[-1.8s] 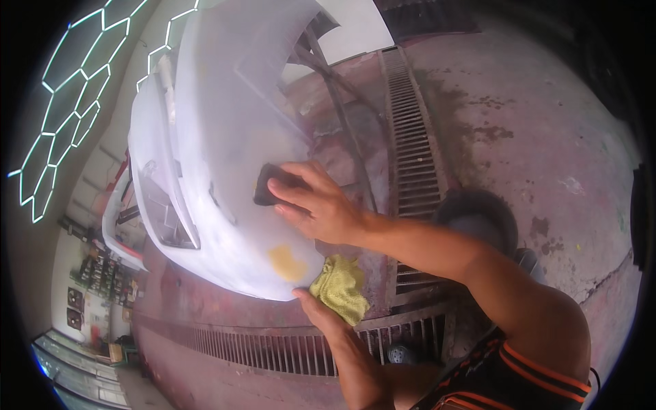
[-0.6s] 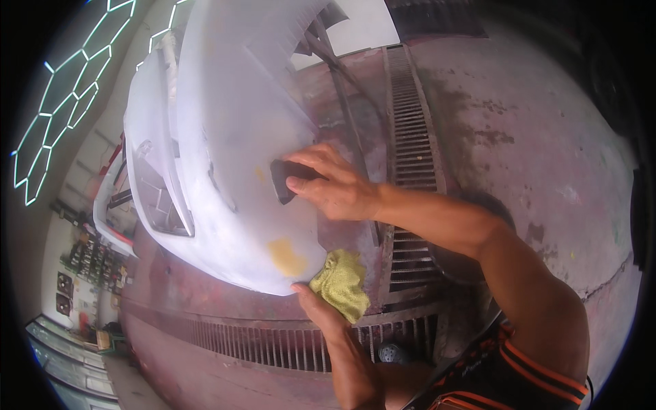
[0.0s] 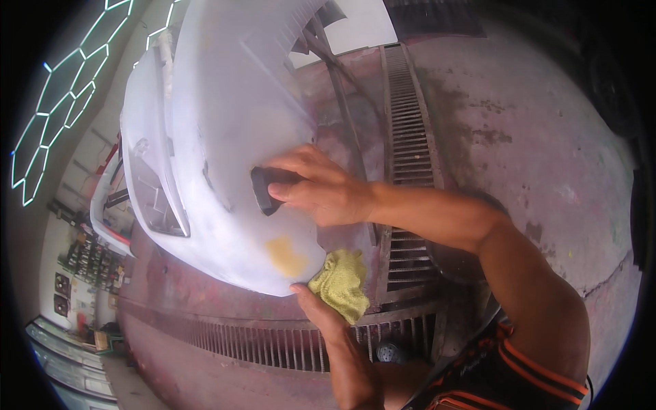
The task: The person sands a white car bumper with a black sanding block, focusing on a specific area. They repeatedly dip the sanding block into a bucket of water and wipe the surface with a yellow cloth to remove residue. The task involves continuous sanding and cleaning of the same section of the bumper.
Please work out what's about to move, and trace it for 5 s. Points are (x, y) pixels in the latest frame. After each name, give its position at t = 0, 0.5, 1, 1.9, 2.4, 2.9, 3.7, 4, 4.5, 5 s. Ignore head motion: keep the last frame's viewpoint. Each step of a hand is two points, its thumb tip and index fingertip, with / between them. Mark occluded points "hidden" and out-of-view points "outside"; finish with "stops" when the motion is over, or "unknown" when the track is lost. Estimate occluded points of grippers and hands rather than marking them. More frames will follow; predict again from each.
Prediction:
black sanding block: (270, 189) (284, 188) (268, 155) (262, 155) (287, 202) (257, 175) (292, 227) (285, 211) (286, 209) (273, 194)
left hand: (288, 282)/(299, 257) (287, 283)/(296, 261) (284, 286)/(294, 265) (285, 286)/(297, 263) (286, 285)/(296, 263) (285, 289)/(294, 270) (286, 287)/(292, 267) (286, 287)/(292, 266) (288, 286)/(297, 265) (287, 289)/(294, 270)
right hand: (284, 203)/(269, 194) (296, 206)/(284, 193) (273, 188)/(262, 154) (270, 189)/(258, 154) (292, 217)/(276, 196) (269, 205)/(254, 175) (297, 238)/(284, 221) (292, 230)/(277, 209) (295, 228)/(279, 205) (285, 221)/(269, 194)

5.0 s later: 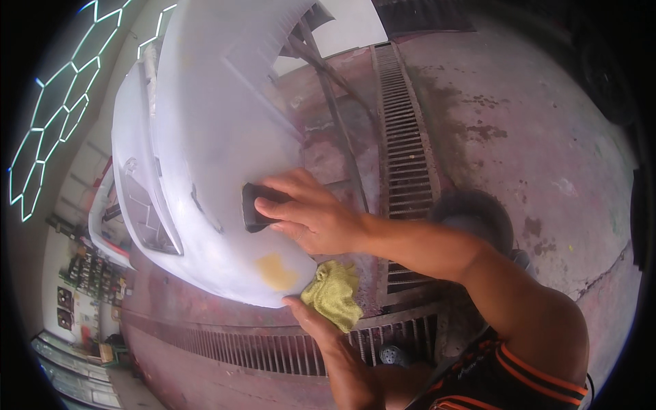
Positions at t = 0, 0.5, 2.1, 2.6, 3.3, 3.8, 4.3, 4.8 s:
black sanding block: (260, 206) (258, 157) (296, 227) (259, 216) (270, 219) (254, 194) (292, 229) (248, 169)
right hand: (274, 232)/(254, 207) (269, 184)/(257, 150) (310, 248)/(297, 220) (280, 239)/(259, 214) (294, 245)/(273, 220) (270, 224)/(260, 189) (284, 240)/(276, 207) (259, 200)/(251, 159)

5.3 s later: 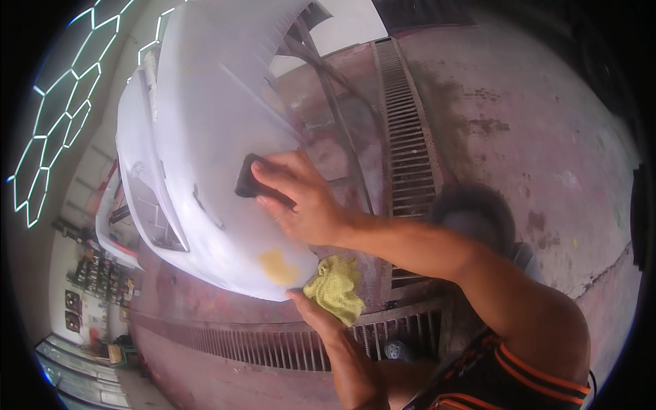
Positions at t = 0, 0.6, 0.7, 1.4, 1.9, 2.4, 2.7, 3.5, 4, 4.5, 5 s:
black sanding block: (256, 178) (251, 178) (261, 195) (258, 201) (257, 191) (265, 193) (282, 231) (273, 187) (250, 182) (237, 186) (440, 180)
right hand: (260, 196)/(250, 160) (261, 204)/(249, 169) (264, 206)/(250, 172) (264, 210)/(247, 179) (264, 205)/(243, 177) (267, 209)/(247, 180) (287, 238)/(271, 211) (274, 205)/(259, 175) (267, 204)/(243, 182) (261, 208)/(236, 183) (439, 189)/(440, 169)

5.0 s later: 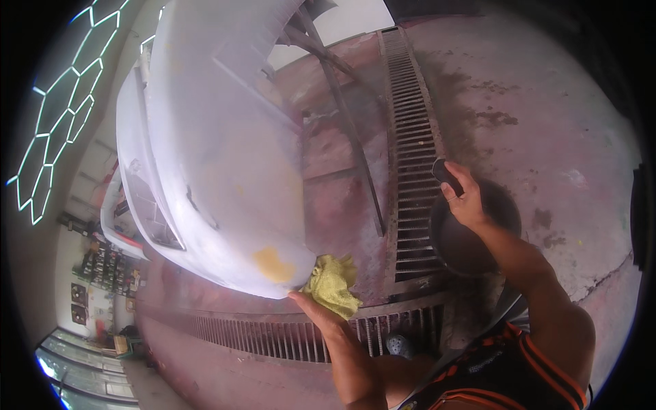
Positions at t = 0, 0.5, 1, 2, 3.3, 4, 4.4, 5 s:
black sanding block: (446, 175) (463, 222) (458, 235) (458, 236) (459, 232) hidden hidden hidden
yellow cloth: (332, 284) (323, 168) (202, 111) (311, 238) (368, 251) (449, 230) (456, 238) (452, 207)
left hand: (287, 291)/(299, 261) (335, 166)/(317, 134) (209, 134)/(206, 108) (320, 244)/(248, 193) (377, 242)/(328, 208) (466, 231)/(452, 221) (465, 243)/(452, 239) (450, 194)/(449, 182)
right hand: (444, 185)/(446, 164) (465, 231)/(461, 216) (465, 239)/(460, 226) (463, 241)/(458, 228) (463, 237)/(458, 224) (482, 243)/(482, 233) (476, 235)/(482, 219) (480, 194)/(479, 191)

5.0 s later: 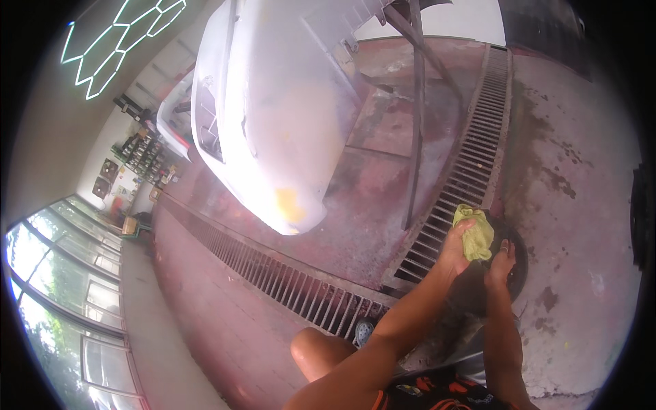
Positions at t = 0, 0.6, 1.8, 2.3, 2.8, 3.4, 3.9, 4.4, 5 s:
black sanding block: hidden (293, 157) (334, 176) (308, 186) (314, 129) (314, 105) (313, 106) (303, 143) (303, 128)
yellow cloth: (474, 232) (299, 31) (297, 247) (340, 244) stops
left hand: (477, 219)/(483, 208) (284, 50)/(288, 22) (305, 242)/(283, 235) (309, 230)/(328, 214) (281, 225)/(302, 203) (287, 224)/(316, 202) stops
right hand: (508, 238)/(510, 235) (301, 175)/(298, 141) (340, 185)/(334, 158) (316, 192)/(308, 162) (308, 162)/(312, 129) (309, 141)/(308, 109) (311, 138)/(309, 105) (303, 164)/(295, 129) (307, 152)/(290, 122)

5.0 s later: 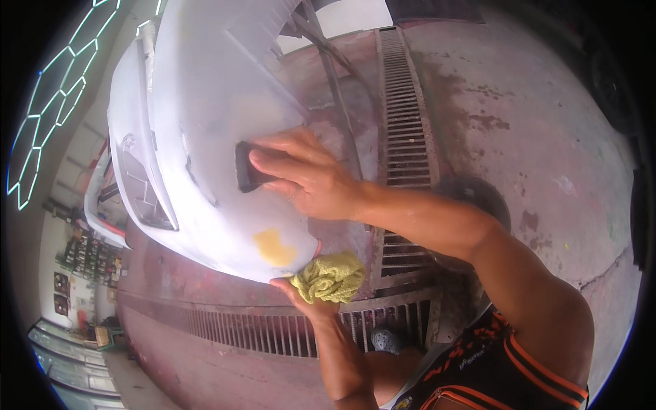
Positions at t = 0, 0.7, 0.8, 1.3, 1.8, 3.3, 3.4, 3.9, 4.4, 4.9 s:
black sanding block: (254, 166) (242, 153) (289, 155) (287, 167) (257, 136) (258, 161) (257, 148) (260, 183) (259, 166) (247, 144)
right hand: (264, 194)/(242, 161) (260, 180)/(241, 148) (295, 178)/(284, 147) (290, 194)/(285, 151) (259, 167)/(257, 132) (266, 178)/(247, 152) (265, 176)/(247, 148) (273, 204)/(252, 177) (270, 207)/(252, 172) (258, 187)/(246, 146)

